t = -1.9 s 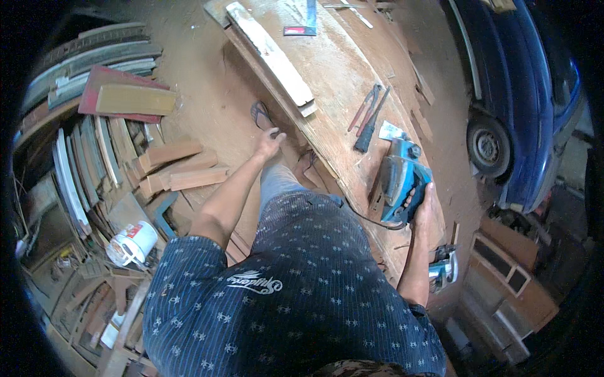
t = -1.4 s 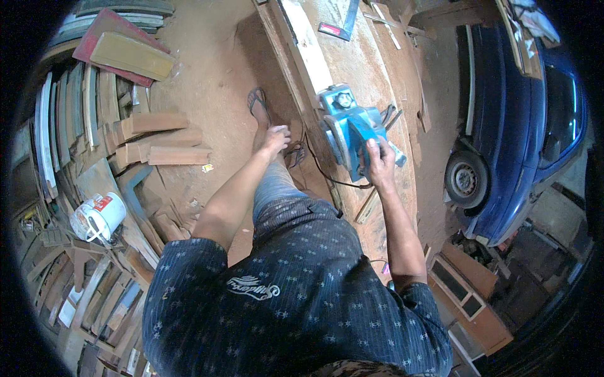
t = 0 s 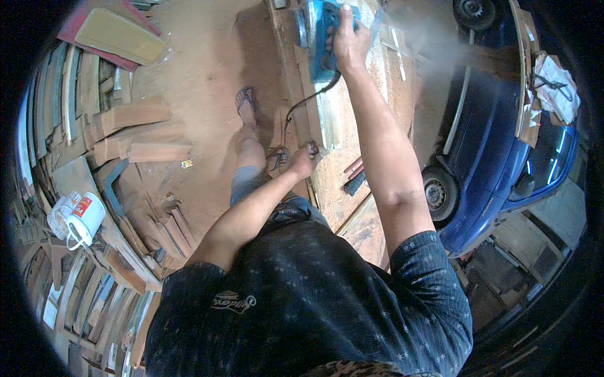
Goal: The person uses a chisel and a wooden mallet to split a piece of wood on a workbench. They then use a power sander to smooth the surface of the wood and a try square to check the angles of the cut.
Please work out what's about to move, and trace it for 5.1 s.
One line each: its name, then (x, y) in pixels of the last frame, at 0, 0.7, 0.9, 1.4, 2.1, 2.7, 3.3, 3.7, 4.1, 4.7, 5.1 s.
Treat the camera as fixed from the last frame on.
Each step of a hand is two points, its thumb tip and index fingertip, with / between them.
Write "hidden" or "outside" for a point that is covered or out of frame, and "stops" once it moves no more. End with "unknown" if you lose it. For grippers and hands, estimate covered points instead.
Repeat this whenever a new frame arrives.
blue electric planer: (323, 38) (317, 16) (320, 24) (369, 106) (368, 115) stops
red-handled pincers: (354, 168) (354, 168) (354, 168) (354, 168) (354, 168) (354, 168) (354, 168) (381, 149) (393, 159) (373, 40) (363, 21)
pale wooden plank: (328, 115) (328, 115) (328, 115) (328, 115) (328, 115) (328, 115) (328, 115) (328, 115) (342, 31) (333, 30) (332, 34)
left hand: (325, 154)/(315, 149) (320, 157)/(311, 152) (318, 158)/(309, 151) (217, 162)/(214, 156) (221, 180)/(216, 174) (304, 58)/(288, 61) (316, 89)/(293, 65) (299, 76)/(289, 65) (327, 35)/(288, 11) (351, 36)/(301, 17) (351, 37)/(302, 18)
right hand: (346, 9)/(336, 26) outside outside/(326, 2) (395, 94)/(382, 100) (354, 149)/(365, 149) (346, 166)/(362, 165) (349, 168)/(363, 167) (355, 168)/(355, 175) (379, 182)/(373, 182) (378, 121)/(373, 120) (377, 101)/(381, 110)

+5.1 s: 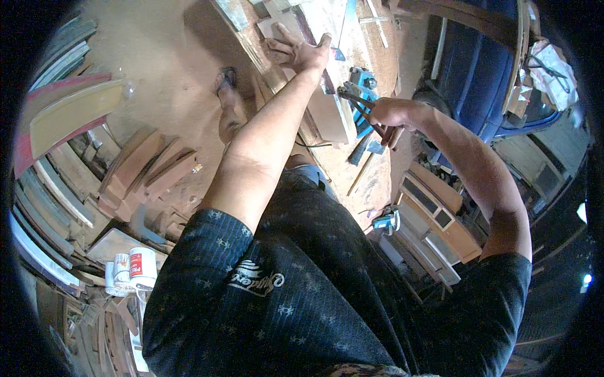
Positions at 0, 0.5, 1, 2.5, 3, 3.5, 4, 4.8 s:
blue electric planer: (361, 94) (361, 94) (361, 94) (421, 172) (419, 176) (427, 181) (432, 182) (433, 182)
red-handled pincers: (364, 107) (357, 103) (350, 76) (342, 86) stops
pale wooden plank: (324, 83) (326, 86) (312, 83) (355, 128) stops
left hand: (332, 39)/(272, 28) (332, 39)/(274, 27) (311, 50)/(258, 33) (435, 177)/(421, 159) (442, 193)/(429, 181) (445, 201)/(434, 186) (448, 209)/(428, 182) (448, 212)/(431, 181)
right hand: (371, 122)/(375, 123) (357, 118)/(366, 132) (355, 100)/(376, 94) (460, 209)/(459, 187) (453, 215)/(459, 196) (456, 224)/(464, 205) stops

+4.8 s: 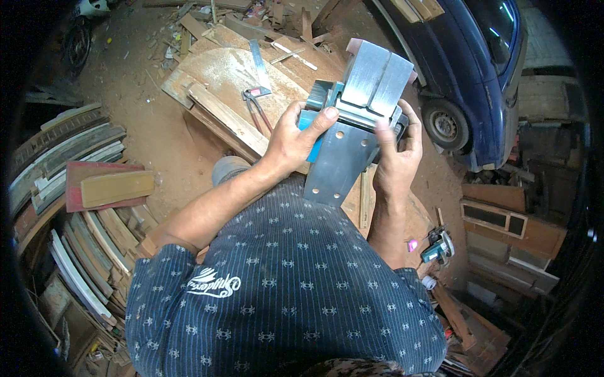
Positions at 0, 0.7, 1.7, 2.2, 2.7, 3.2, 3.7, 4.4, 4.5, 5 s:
blue electric planer: (355, 123) (345, 123) (344, 129) (329, 127) (354, 120) (386, 182) (387, 212) (391, 203) stops
black-handled chisel: (337, 160) (337, 160) (337, 160) (337, 160) (337, 160) (337, 160) (337, 160) (337, 160) (337, 160) (333, 141)
left hand: (333, 113)/(321, 112) (321, 110)/(321, 113) (332, 117)/(317, 116) (321, 111)/(314, 118) (299, 97)/(325, 110) unknown
right hand: (384, 119)/(396, 104) (388, 130)/(399, 103) (362, 115)/(391, 105) (358, 113)/(382, 101) (367, 130)/(349, 119) (394, 176)/(397, 175) (393, 214)/(397, 219) (358, 171)/(368, 167) (345, 169)/(356, 166) (329, 151)/(330, 153)

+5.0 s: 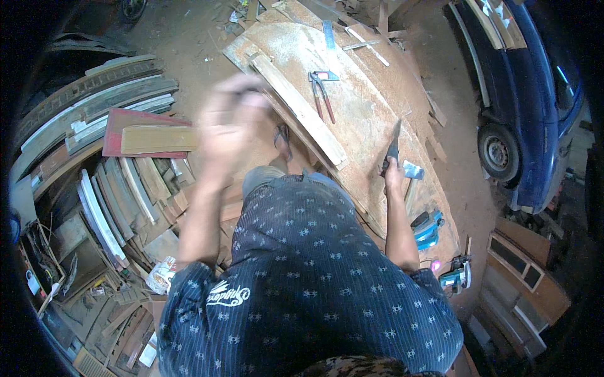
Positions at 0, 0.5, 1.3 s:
black-handled chisel: (393, 149) (399, 161) hidden
black ribbed cylindrical container: (247, 96) (330, 103) (267, 60)
left hand: (247, 111)/(250, 89) (342, 120)/(336, 98) (283, 63)/(280, 63)
right hand: (387, 159)/(386, 160) (395, 160)/(392, 160) (405, 185)/(408, 192)

